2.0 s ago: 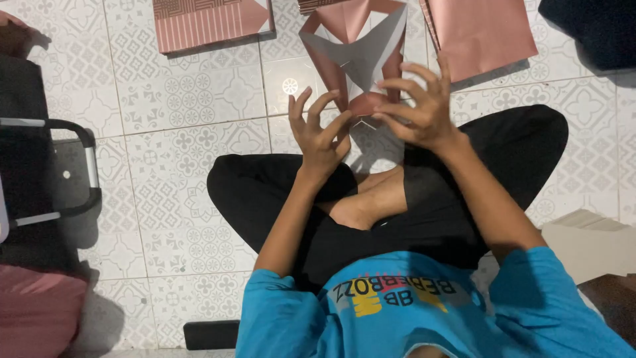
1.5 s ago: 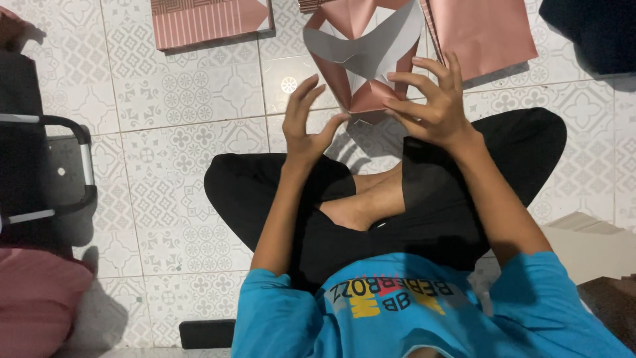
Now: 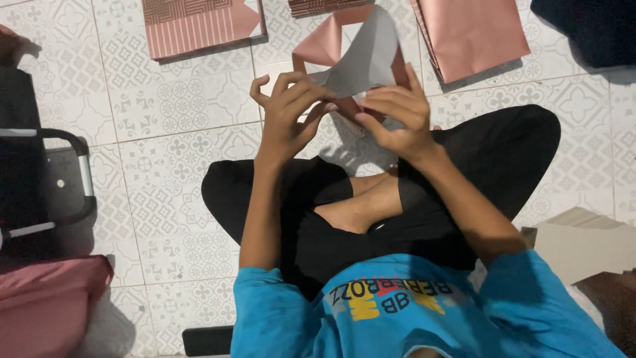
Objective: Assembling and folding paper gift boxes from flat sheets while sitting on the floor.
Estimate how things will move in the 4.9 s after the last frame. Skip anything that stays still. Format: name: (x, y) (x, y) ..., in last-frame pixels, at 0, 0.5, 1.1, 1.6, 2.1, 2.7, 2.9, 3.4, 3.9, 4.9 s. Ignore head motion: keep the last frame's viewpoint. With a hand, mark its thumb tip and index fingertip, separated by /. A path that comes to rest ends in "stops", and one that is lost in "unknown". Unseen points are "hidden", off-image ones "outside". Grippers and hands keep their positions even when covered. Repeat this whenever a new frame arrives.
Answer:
rose-gold patterned paper gift bag: (353, 64) (353, 53) (352, 53) (350, 49) (322, 61) (302, 92) (302, 88) (304, 95) (309, 97) (375, 46)
left hand: (335, 105)/(335, 98) (340, 102)/(343, 100) (344, 103)/(346, 100) (344, 107)/(345, 99) (328, 106)/(326, 118) (323, 114)/(326, 125) (322, 116)/(328, 127) (334, 123)/(336, 131) (348, 122)/(348, 125) (343, 115)/(339, 103)
right hand: (359, 117)/(362, 105) (346, 104)/(349, 94) (348, 103)/(345, 102) (351, 112)/(353, 112) (358, 113)/(355, 103) (355, 119)/(352, 117) (354, 118)/(349, 118) (346, 125)/(346, 125) (351, 137)/(361, 128) (368, 105)/(368, 107)

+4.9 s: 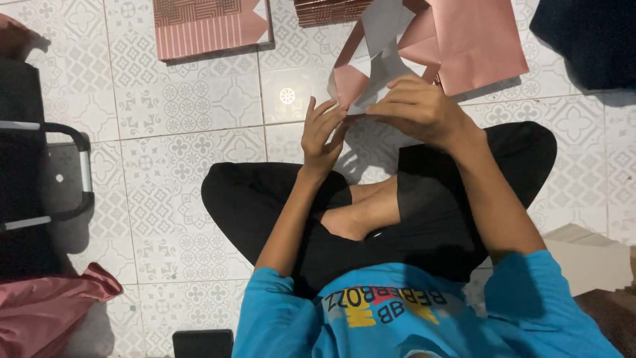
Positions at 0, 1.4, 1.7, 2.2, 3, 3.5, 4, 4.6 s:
rose-gold patterned paper gift bag: (384, 56) (362, 65) (361, 64) (361, 62) (374, 66) (373, 64) (377, 61) (367, 68)
left hand: (349, 120)/(346, 108) (355, 112)/(357, 109) (356, 111)/(357, 107) (349, 115)/(341, 103) (340, 120)/(340, 116) (347, 120)/(349, 114) (352, 124)/(352, 116) (365, 142)/(321, 100)
right hand: (375, 111)/(375, 112) (366, 110)/(365, 110) (361, 107)/(363, 104) (370, 103)/(368, 100) (376, 99)/(371, 100) (371, 100)/(372, 98) (361, 108)/(362, 103) (356, 122)/(388, 109)

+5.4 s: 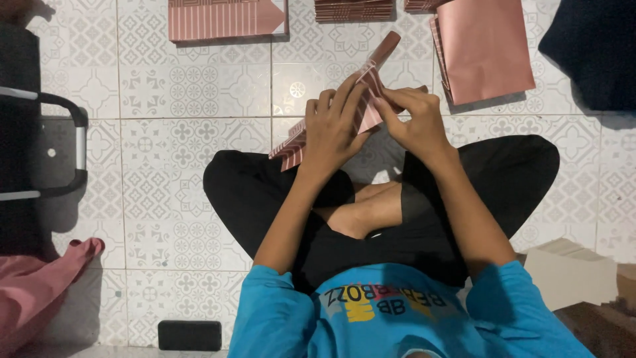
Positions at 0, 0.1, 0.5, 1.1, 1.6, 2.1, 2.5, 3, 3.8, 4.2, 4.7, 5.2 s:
rose-gold patterned paper gift bag: (353, 111) (353, 113) (352, 115) (348, 110) (340, 113) (341, 125) (336, 105) (336, 100) (335, 108) (328, 113) (336, 113) (334, 115)
left hand: (368, 128)/(365, 84) (373, 129)/(367, 78) (374, 135)/(371, 81) (375, 128)/(358, 81) (361, 124)/(359, 88) (358, 119)/(373, 84) (361, 108)/(364, 96) (370, 89)/(364, 82) (354, 135)/(353, 102) (359, 130)/(352, 101) (365, 130)/(361, 80) (365, 132)/(364, 81)
right hand: (373, 101)/(375, 92) (375, 100)/(374, 93) (379, 101)/(379, 106) (384, 107)/(382, 99) (364, 124)/(380, 80) (377, 116)/(377, 93) (380, 112)/(374, 102) (386, 98)/(381, 85) (405, 92)/(395, 98) (370, 114)/(378, 110) (374, 102)/(371, 101) (373, 102)/(368, 104)

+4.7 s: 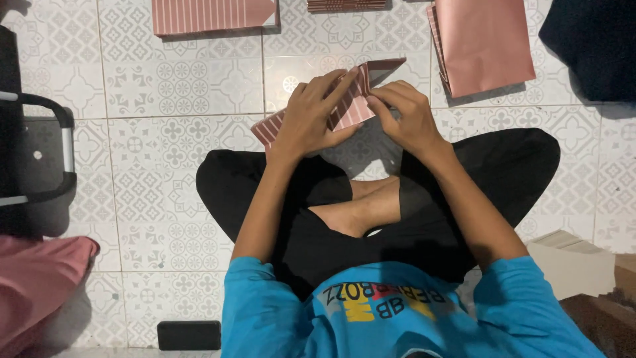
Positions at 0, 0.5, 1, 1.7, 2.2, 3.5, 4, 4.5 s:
rose-gold patterned paper gift bag: (330, 107) (328, 109) (327, 114) (327, 112) (334, 97) (346, 68) stops
left hand: (360, 125)/(355, 72) (360, 127)/(358, 74) (346, 120)/(355, 84) (343, 110)/(352, 102) (379, 77)/(369, 72) (322, 107)/(305, 97) (324, 114)/(330, 92) (320, 137)/(329, 108)
right hand: (369, 96)/(366, 95) (368, 96)/(363, 98) (363, 120)/(368, 69) (374, 112)/(365, 106) (378, 89)/(378, 74) (377, 103)/(383, 76) (366, 120)/(361, 94) (374, 128)/(361, 103)

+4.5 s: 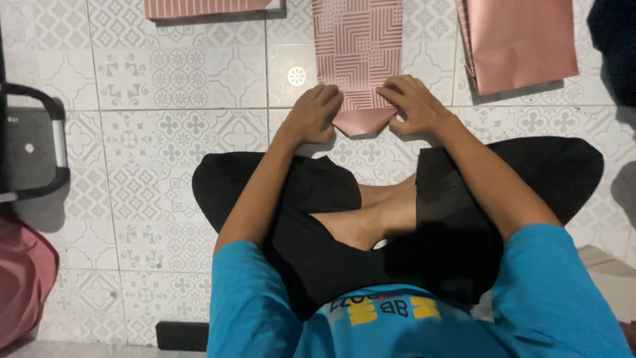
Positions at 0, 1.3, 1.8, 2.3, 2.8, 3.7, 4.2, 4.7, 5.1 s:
rose-gold patterned paper gift bag: (359, 54) (365, 66) (367, 67) (363, 65) (362, 60) (361, 64) (364, 65) (366, 72) (365, 72)
left hand: (333, 128)/(344, 96) (335, 92)/(325, 82) (351, 91)/(354, 67) (342, 89)/(348, 61) (352, 87)/(341, 54) (331, 89)/(336, 56) (345, 95)/(341, 88) (345, 115)/(343, 93) (344, 116)/(337, 107)
right hand: (391, 120)/(378, 91) (395, 79)/(402, 65) (385, 92)/(379, 70) (384, 90)/(382, 55) (355, 88)/(388, 50) (387, 82)/(381, 49) (386, 93)/(379, 84) (380, 108)/(367, 92) (345, 111)/(336, 101)

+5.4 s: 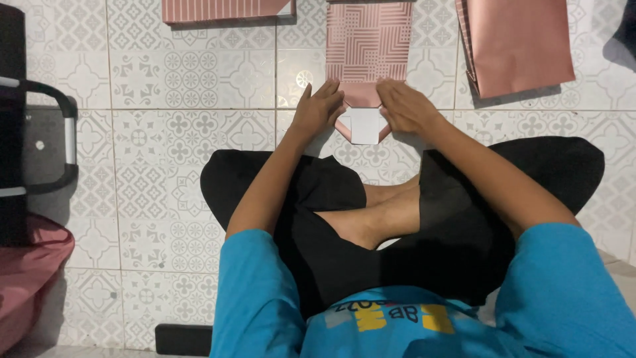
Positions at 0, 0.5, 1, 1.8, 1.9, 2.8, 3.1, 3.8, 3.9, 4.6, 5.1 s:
rose-gold patterned paper gift bag: (368, 66) (367, 61) (370, 61) (372, 58) (371, 56) (373, 59) (372, 52) (364, 50) (364, 50) (391, 16) outside
left hand: (345, 109)/(343, 94) (347, 119)/(350, 106) (351, 141)/(356, 105) (352, 104)/(357, 88) (355, 106)/(362, 93) (352, 107)/(358, 97) (351, 103)/(356, 99) (344, 99)/(347, 94) (344, 99)/(347, 94) (387, 104)/(375, 74) (347, 47)/(355, 67)
right hand: (381, 109)/(377, 85) (390, 113)/(379, 98) (380, 147)/(379, 102) (387, 106)/(394, 103) (387, 104)/(387, 91) (341, 109)/(356, 63) (350, 112)/(377, 52) (401, 112)/(414, 56) (397, 109)/(412, 58) (387, 69)/(402, 50) (402, 36)/(430, 2)

